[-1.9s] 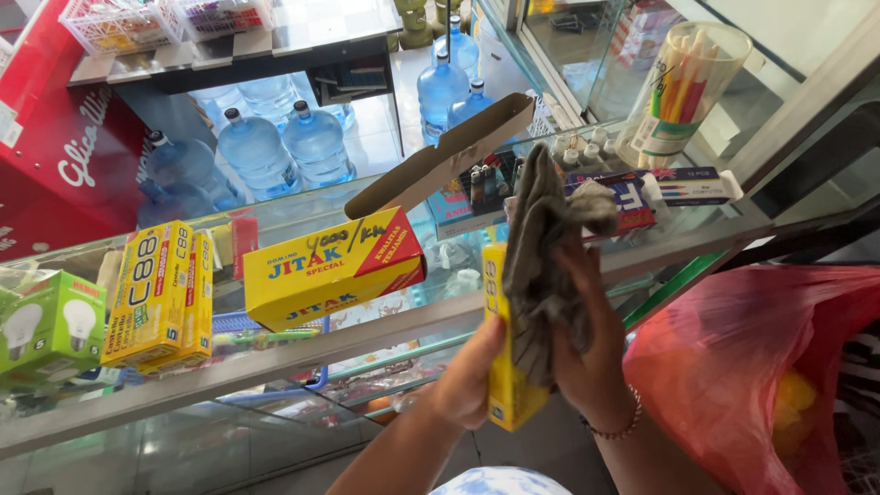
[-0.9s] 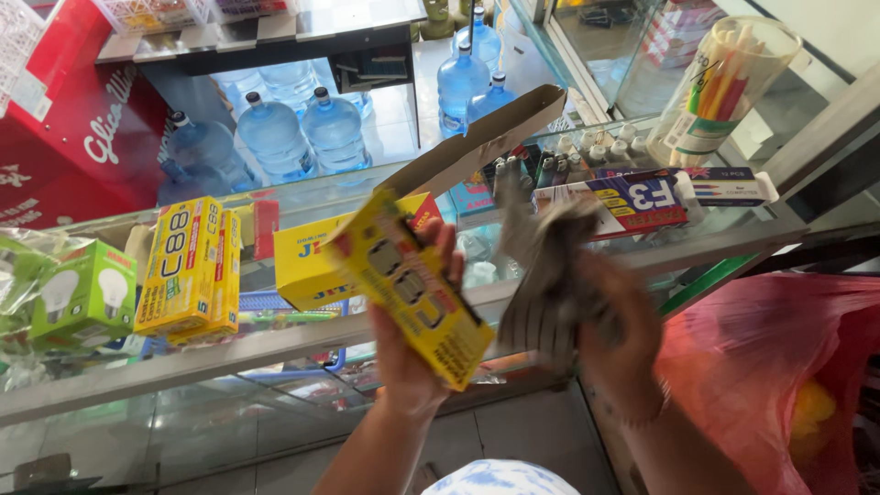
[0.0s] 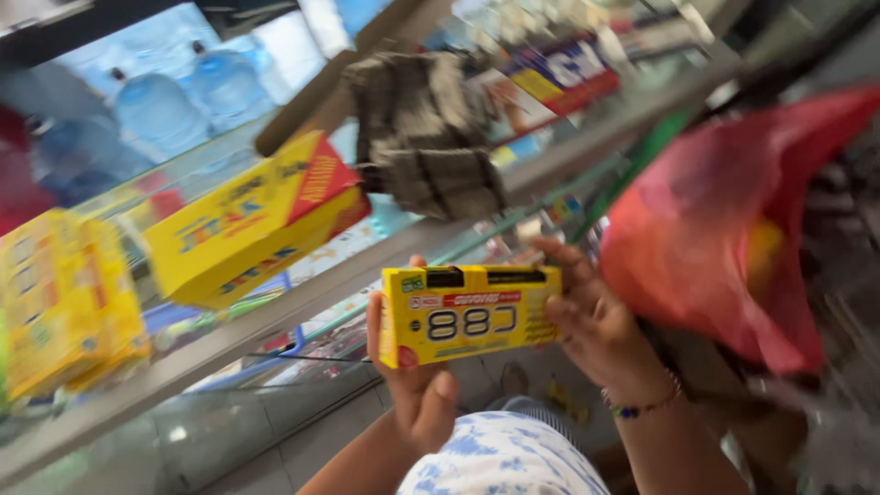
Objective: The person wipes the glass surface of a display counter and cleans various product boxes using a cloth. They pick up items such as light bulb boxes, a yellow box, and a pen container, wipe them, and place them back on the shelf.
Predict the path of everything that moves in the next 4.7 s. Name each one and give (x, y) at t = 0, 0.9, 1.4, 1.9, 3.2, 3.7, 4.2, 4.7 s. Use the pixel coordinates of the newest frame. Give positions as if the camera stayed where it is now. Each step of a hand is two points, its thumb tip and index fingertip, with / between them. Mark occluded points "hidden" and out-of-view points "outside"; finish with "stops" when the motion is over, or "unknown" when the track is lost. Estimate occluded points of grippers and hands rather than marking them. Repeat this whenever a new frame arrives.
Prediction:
checked gray cleaning cloth: (424, 135) (424, 135) (424, 135) (424, 135) outside (330, 137) (314, 168) (273, 224)
yellow C88 box: (470, 316) (528, 183) (555, 166) (564, 145) (550, 170) stops
yellow and red JITAK box: (254, 224) (254, 224) (254, 224) (254, 224) (254, 224) (279, 220) (296, 249) (365, 153)
left hand: (444, 372)/(376, 301) (506, 220)/(484, 202) (512, 233)/(494, 202) (527, 269)/(508, 238) (371, 386)/(339, 355) (238, 297)/(123, 270) (261, 304)/(173, 260) (266, 291)/(180, 248)
right hand: (559, 304)/(539, 251) (564, 165)/(570, 157) (534, 200)/(537, 173) (547, 173)/(548, 150) (473, 34)/outside (342, 192)/(352, 158) (340, 269)/(307, 247) (286, 282)/(239, 230)

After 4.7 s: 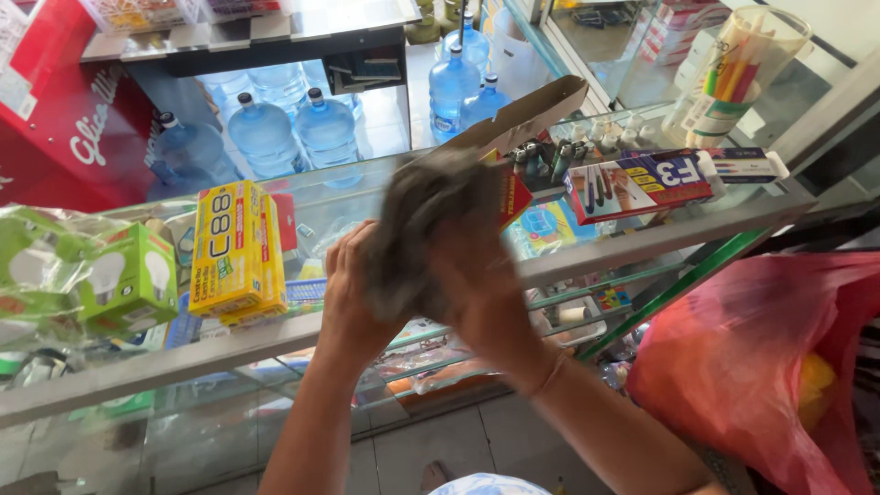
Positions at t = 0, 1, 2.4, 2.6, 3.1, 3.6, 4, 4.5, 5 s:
checked gray cleaning cloth: (429, 231) (445, 293) (534, 174) (451, 204) stops
yellow and red JITAK box: (506, 195) (471, 194) (368, 267) (409, 332) (578, 371) (552, 270) (565, 249) (563, 245) (590, 224)
left hand: (420, 284)/(387, 225) (440, 271)/(401, 234) (375, 344)/(273, 321) (385, 402)/(302, 354) (537, 421)/(495, 339) (530, 307)/(504, 264) (535, 279)/(500, 239) (521, 266)/(503, 242) (539, 414)/(540, 384)
right hand: (450, 277)/(445, 222) (436, 344)/(446, 296) (551, 216)/(562, 182) (499, 261)/(499, 208) (666, 367)/(629, 337) (611, 254)/(599, 258) (552, 292)/(557, 268) (544, 270)/(550, 246) (539, 287)/(544, 249)

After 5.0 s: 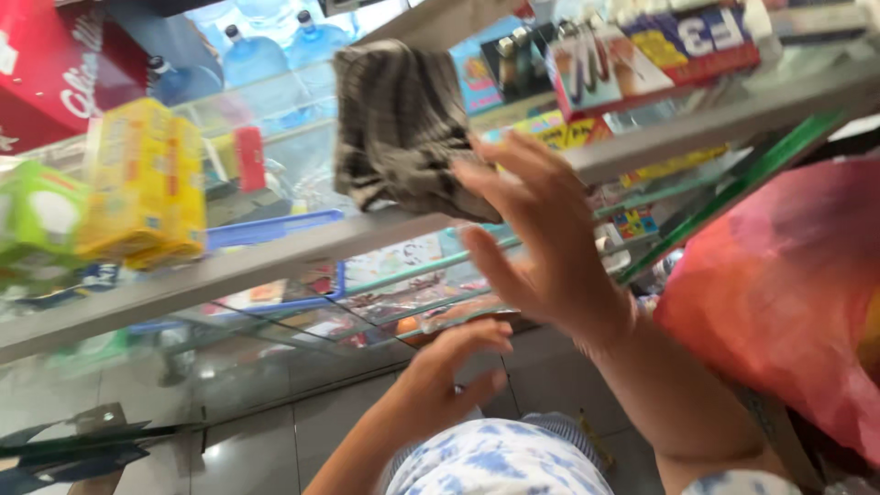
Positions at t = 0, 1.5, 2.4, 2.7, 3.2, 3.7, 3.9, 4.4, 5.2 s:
checked gray cleaning cloth: (406, 135) (753, 83) (688, 149) outside outside (787, 267) (799, 329) (724, 320) (499, 112)
blue and red F3 pen box: (653, 58) (646, 71) (697, 174) (717, 213) (752, 282) (730, 280) (751, 283) (720, 317) (553, 317)
left hand: (498, 380)/(501, 345) (610, 107)/(590, 75) (635, 277)/(612, 196) (628, 304)/(610, 239) (707, 339)/(708, 287) (724, 330)/(720, 267) (723, 349)/(666, 253) (756, 406)/(692, 264) (586, 383)/(500, 282)
right hand: (471, 229)/(472, 175) (756, 111)/(779, 82) (704, 266)/(711, 199) outside (829, 298)/outside (759, 331)/(779, 292) (734, 368)/(768, 330) (705, 392)/(698, 359) (711, 272)/(646, 204)

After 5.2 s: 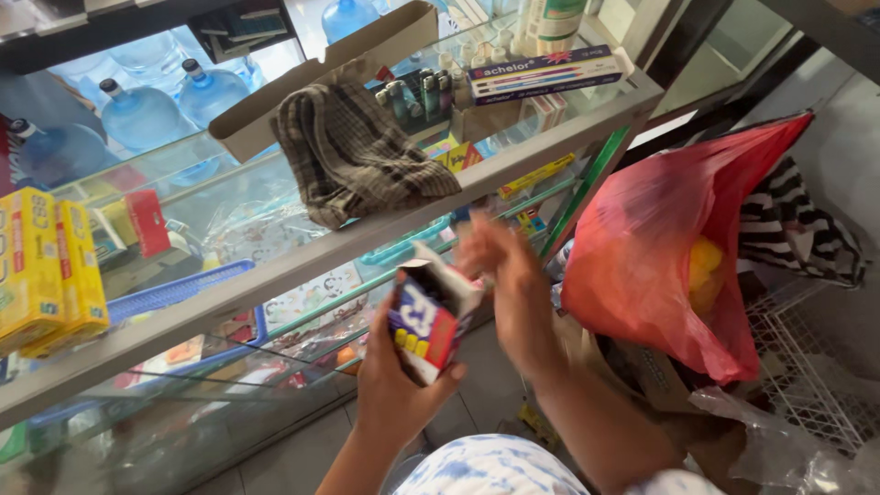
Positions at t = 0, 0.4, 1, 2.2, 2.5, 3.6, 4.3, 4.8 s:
blue and red F3 pen box: (429, 319) (534, 286) (539, 200) (530, 172) hidden hidden hidden hidden
navy and white Achelor pencil box: (545, 74) (545, 74) (545, 74) (545, 74) (545, 74) (517, 109) (504, 197) (345, 315)
left hand: (461, 368)/(384, 298) (525, 338)/(486, 261) (447, 223)/(441, 219) (435, 257)/(425, 226) (481, 331)/(485, 299) (443, 309)/(442, 275) (385, 310)/(390, 260) (384, 363)/(386, 316)
right hand: (513, 263)/(476, 219) (518, 335)/(522, 302) (543, 220)/(547, 208) (566, 182)/(569, 189) (632, 114)/(635, 108) (576, 100)/(565, 87) (596, 145)/(588, 126) (357, 174)/(339, 131)

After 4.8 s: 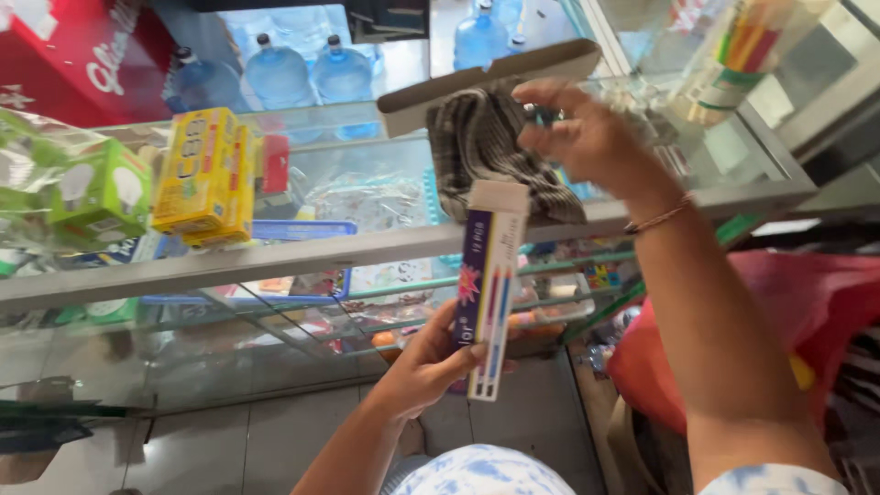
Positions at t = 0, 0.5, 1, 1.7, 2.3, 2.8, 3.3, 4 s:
checked gray cleaning cloth: (492, 148) (498, 255) (519, 289) (639, 176) (541, 290) (564, 135) (557, 133) (557, 133)
navy and white Achelor pencil box: (488, 289) (462, 208) (497, 194) (579, 284) (522, 206) (567, 303) (539, 282) (615, 339)
left hand: (482, 348)/(490, 303) (431, 301)/(462, 273) (483, 321)/(480, 283) (548, 323)/(536, 280) (504, 282)/(517, 225) (543, 357)/(524, 284) (548, 338)/(488, 252) (577, 349)/(567, 263)
right hand: (516, 156)/(509, 111) (498, 298)/(493, 273) (516, 357)/(509, 330) (620, 223)/(651, 196) (536, 349)/(536, 313) (595, 195)/(612, 160) (577, 272)/(600, 226) (641, 282)/(648, 264)

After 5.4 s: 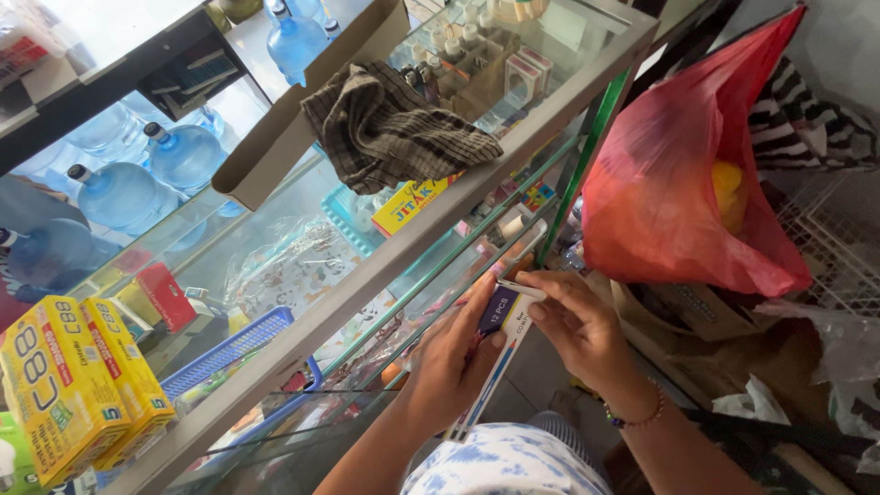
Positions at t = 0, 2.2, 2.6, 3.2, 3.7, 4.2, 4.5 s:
checked gray cleaning cloth: (392, 131) (392, 131) (392, 131) (392, 131) (392, 131) (328, 141) (363, 175)
navy and white Achelor pencil box: (498, 344) (488, 158) (493, 134) (506, 69) hidden hidden hidden
clear plastic pen container: (520, 8) (520, 8) (520, 8) (520, 8) (499, 53) (353, 304) (327, 324)
left hand: (501, 339)/(489, 276) (512, 284)/(501, 259) (519, 297)/(506, 262) (531, 303)/(515, 260) (500, 258)/(429, 201) (442, 348)/(333, 295) (395, 365)/(300, 306)
right hand: (530, 310)/(524, 277) (500, 155)/(507, 147) (568, 154)/(589, 131) outside (504, 105)/outside (349, 181)/(322, 120) (391, 190)/(375, 155)

